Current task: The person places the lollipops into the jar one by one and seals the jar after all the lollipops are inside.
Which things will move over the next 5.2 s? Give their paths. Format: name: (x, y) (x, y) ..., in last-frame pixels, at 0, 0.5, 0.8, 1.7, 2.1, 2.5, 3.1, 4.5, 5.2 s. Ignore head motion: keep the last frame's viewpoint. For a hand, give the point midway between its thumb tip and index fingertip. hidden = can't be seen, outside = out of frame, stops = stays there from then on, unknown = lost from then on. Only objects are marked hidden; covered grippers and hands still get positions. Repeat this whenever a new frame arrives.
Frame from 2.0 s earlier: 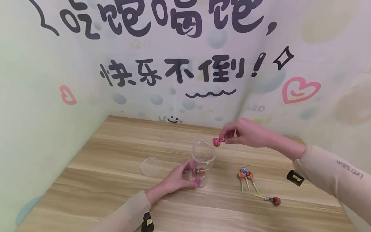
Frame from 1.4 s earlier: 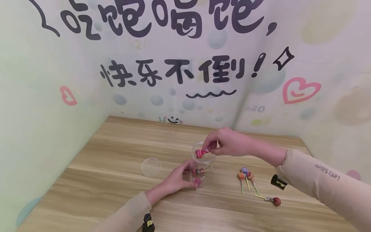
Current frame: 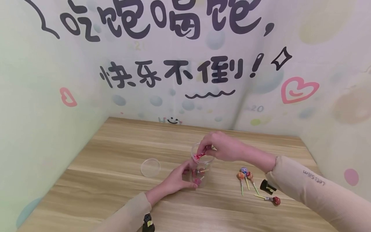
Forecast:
pink-red lollipop: (197, 157) (197, 158) (193, 178) stops
dark red lollipop: (274, 201) (274, 201) (274, 201) (274, 201) (274, 201) (274, 201) (274, 200) (272, 185) (274, 182)
right hand: (201, 154) (199, 154) (198, 154) (226, 152) (246, 169) (262, 181) (271, 200) (270, 189) (277, 188)

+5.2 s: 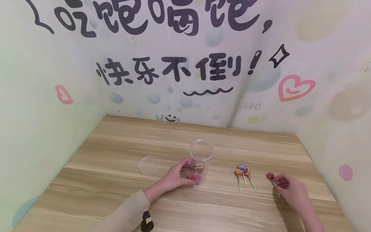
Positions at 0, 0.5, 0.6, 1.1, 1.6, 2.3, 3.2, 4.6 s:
dark red lollipop: (271, 178) (270, 178) (269, 178) (266, 171) (258, 155) (236, 139) (207, 142) (196, 154)
right hand: (273, 184) (273, 184) (273, 184) (270, 176) (262, 159) (241, 141) (214, 143) (200, 151)

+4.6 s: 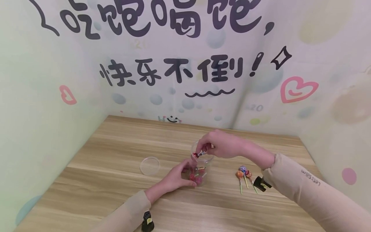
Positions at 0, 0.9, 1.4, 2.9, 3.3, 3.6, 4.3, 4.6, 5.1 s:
dark red lollipop: (197, 155) (196, 172) stops
red and orange patterned lollipop: (249, 175) (249, 175) (249, 175) (249, 175) (249, 175) (249, 175) (248, 175) (249, 175) (248, 162)
right hand: (202, 152) (199, 153) (204, 148) (251, 167) (251, 174) (250, 179) (252, 181) (253, 180) (254, 166)

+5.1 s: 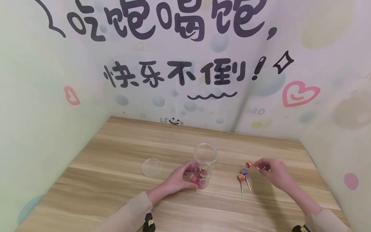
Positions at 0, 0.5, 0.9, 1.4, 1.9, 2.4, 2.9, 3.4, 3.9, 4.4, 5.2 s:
red and orange patterned lollipop: (250, 165) (240, 151) (226, 143) (211, 143) (202, 150) (200, 152) (198, 155) (198, 155) (195, 173) stops
right hand: (255, 169) (246, 153) (233, 145) (219, 146) (209, 148) (207, 150) (205, 153) (205, 153) (203, 152) (207, 148) (240, 155)

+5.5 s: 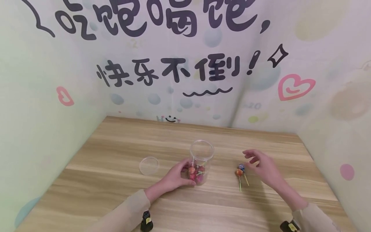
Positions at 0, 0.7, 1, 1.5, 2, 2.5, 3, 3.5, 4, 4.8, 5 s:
blue lollipop: (242, 168) (242, 167) (242, 167) (242, 167) (243, 161) (237, 149) (229, 139) (221, 135) (209, 138) (197, 152) (196, 152)
right hand: (243, 158) (244, 172) (244, 173) (246, 171) (247, 164) (242, 151) (235, 141) (227, 135) (215, 139) (202, 151) (201, 151)

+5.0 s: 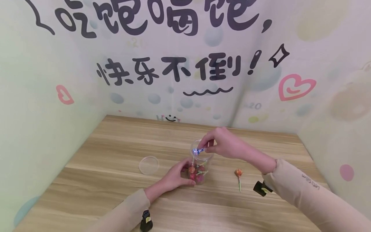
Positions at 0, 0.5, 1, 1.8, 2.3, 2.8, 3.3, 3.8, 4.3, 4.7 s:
blue lollipop: (197, 152) (195, 154) (195, 154) (197, 171) stops
right hand: (202, 151) (200, 153) (200, 153) (206, 141) (231, 146) (240, 164) (239, 181) (240, 178) (242, 175) (241, 173)

